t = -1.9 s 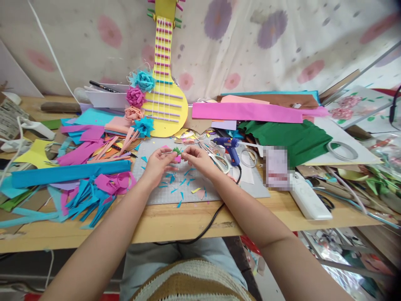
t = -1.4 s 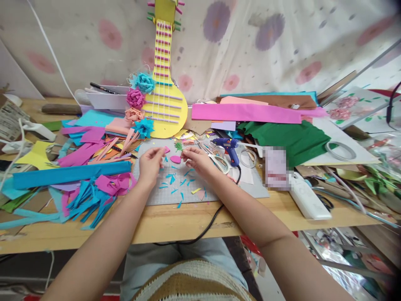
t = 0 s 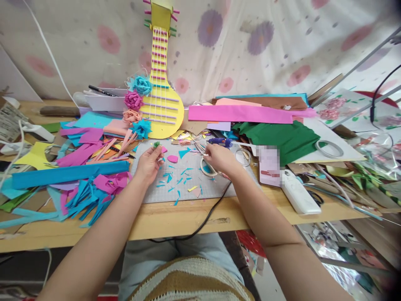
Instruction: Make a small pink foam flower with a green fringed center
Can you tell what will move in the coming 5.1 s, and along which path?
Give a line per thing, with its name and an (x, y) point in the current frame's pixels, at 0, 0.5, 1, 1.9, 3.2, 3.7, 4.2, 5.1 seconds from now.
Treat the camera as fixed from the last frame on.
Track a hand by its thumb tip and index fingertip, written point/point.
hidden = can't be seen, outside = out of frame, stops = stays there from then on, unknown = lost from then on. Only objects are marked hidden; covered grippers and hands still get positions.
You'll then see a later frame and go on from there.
green fringed flower center: (156, 145) (166, 149) (171, 153) (175, 155) (175, 158) (174, 156) (162, 149) (168, 152)
white-handled scissors: (206, 159) (205, 154) (212, 144) (193, 168) (195, 168) (201, 160) (204, 154) (189, 167)
left hand: (164, 147)/(161, 149) (170, 151)/(166, 153) (176, 157)/(175, 156) (179, 160)/(176, 156) (180, 162)/(177, 162) (178, 160)/(176, 153) (167, 153)/(164, 148) (173, 156)/(171, 154)
right hand: (204, 157)/(205, 156) (209, 161)/(212, 160) (209, 144)/(204, 149) (189, 174)/(196, 166) (189, 175)/(199, 170) (196, 164)/(203, 161) (204, 158)/(210, 152) (186, 178)/(193, 166)

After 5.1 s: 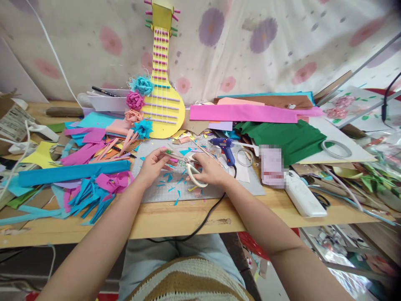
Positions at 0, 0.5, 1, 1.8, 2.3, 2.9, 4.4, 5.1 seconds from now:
green fringed flower center: (168, 152) (170, 154) (171, 154) (172, 157) (172, 156) (174, 158) (143, 144) (150, 146)
white-handled scissors: (189, 167) (190, 167) (193, 166) (191, 165) (200, 162) (196, 169) (203, 154) (203, 154)
left hand: (173, 156)/(171, 154) (176, 158)/(175, 157) (174, 157)/(174, 156) (177, 158)/(176, 158) (176, 159)/(176, 157) (178, 163)/(179, 162) (151, 146)/(145, 142) (156, 147)/(151, 143)
right hand: (186, 178)/(194, 166) (187, 177)/(194, 167) (190, 171)/(197, 165) (190, 168)/(197, 164) (195, 165)/(202, 160) (192, 172)/(199, 166) (173, 156)/(176, 154) (175, 154)/(177, 156)

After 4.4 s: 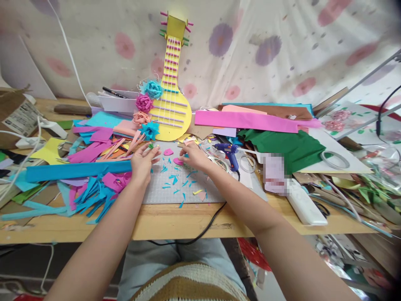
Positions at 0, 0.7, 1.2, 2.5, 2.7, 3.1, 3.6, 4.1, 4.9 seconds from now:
green fringed flower center: (151, 145) (157, 147) (163, 150) (167, 151) (167, 151) (166, 152) (166, 151) (169, 150) (171, 152)
white-handled scissors: (216, 158) (216, 158) (216, 158) (216, 158) (216, 158) (213, 161) (215, 158) (200, 168) (198, 169)
left hand: (159, 147)/(152, 144) (164, 149)/(158, 145) (168, 152)/(162, 148) (172, 155)/(164, 146) (173, 156)/(164, 146) (172, 155)/(164, 147) (173, 154)/(165, 148) (175, 155)/(167, 145) (176, 157)/(169, 145)
right hand: (179, 158)/(181, 156) (181, 156)/(181, 159) (185, 153)/(185, 157) (202, 158)/(199, 159) (200, 160)/(197, 159) (210, 163)/(214, 159) (215, 161)/(219, 163) (192, 178)/(198, 169) (193, 176)/(202, 171)

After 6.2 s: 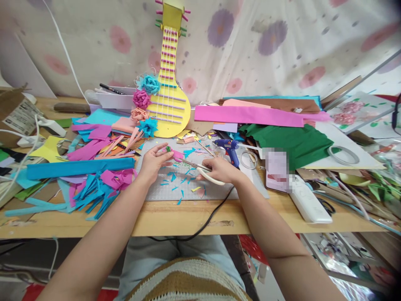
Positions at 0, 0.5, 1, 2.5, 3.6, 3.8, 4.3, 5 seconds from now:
green fringed flower center: (169, 149) (169, 149) (171, 151) (187, 155) (185, 154) (185, 154) (185, 155) (181, 153)
white-handled scissors: (202, 171) (202, 170) (207, 155) (218, 157) stops
small pink foam petal: (178, 155) (178, 156) (180, 156) (188, 150) stops
left hand: (175, 153)/(169, 144) (175, 154)/(169, 145) (177, 155)/(171, 146) (188, 159)/(185, 147) (189, 156)/(186, 154) (188, 155)/(185, 154) (189, 157)/(184, 155) (189, 158)/(187, 153)
right hand: (196, 178)/(207, 174) (197, 178)/(208, 175) (209, 159)/(214, 158) (192, 152)/(200, 152) (188, 156)/(194, 154) (187, 157)/(193, 155) (188, 159)/(192, 155) (187, 156)/(190, 152)

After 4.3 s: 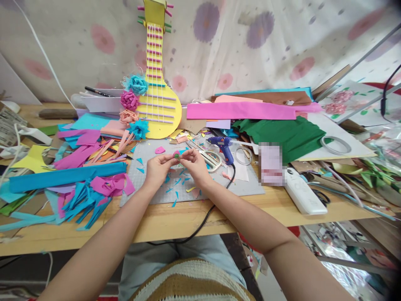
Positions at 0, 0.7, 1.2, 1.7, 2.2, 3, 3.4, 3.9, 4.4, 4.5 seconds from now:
green fringed flower center: (177, 156) (173, 155) (166, 157) (163, 159) hidden hidden hidden hidden hidden hidden
blue hot glue gun: (223, 146) (223, 146) (223, 146) (223, 146) (223, 146) (222, 143) (210, 149) (199, 154) stops
small pink foam petal: (180, 154) (179, 154) (185, 155) (181, 164) (173, 159) stops
left hand: (181, 158)/(177, 156) (181, 159)/(180, 154) (174, 161)/(171, 159) (179, 160)/(173, 157) (175, 157)/(171, 157) stops
right hand: (180, 160)/(185, 156) (179, 157)/(183, 152) (184, 158)/(188, 147) (183, 166)/(179, 152) (192, 160)/(188, 158) (219, 147)/(224, 149) (206, 155)/(206, 156) (195, 161)/(194, 158) stops

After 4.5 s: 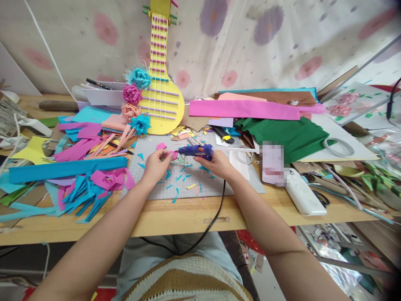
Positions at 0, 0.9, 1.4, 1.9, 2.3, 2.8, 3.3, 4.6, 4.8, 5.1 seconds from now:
green fringed flower center: hidden hidden hidden (158, 157) (162, 158) (164, 157) (168, 160) (176, 156) stops
blue hot glue gun: (199, 151) (199, 153) (216, 141) (221, 140) (219, 143) stops
small pink foam petal: (174, 156) (172, 155) (171, 153) (161, 145) (160, 148) (161, 151) (163, 152) (175, 156) stops
left hand: (173, 154)/(172, 157) (173, 153)/(172, 156) (170, 149)/(167, 152) (159, 146)/(160, 145) (161, 146)/(162, 147) (163, 150)/(162, 148) (164, 151)/(164, 150) (180, 158)/(179, 160) stops
right hand: (195, 158)/(194, 155) (195, 160)/(195, 157) (209, 147)/(211, 147) (215, 148)/(225, 145) (191, 153)/(190, 155) (170, 157)/(166, 155) (174, 159)/(171, 158) (181, 156)/(186, 148) stops

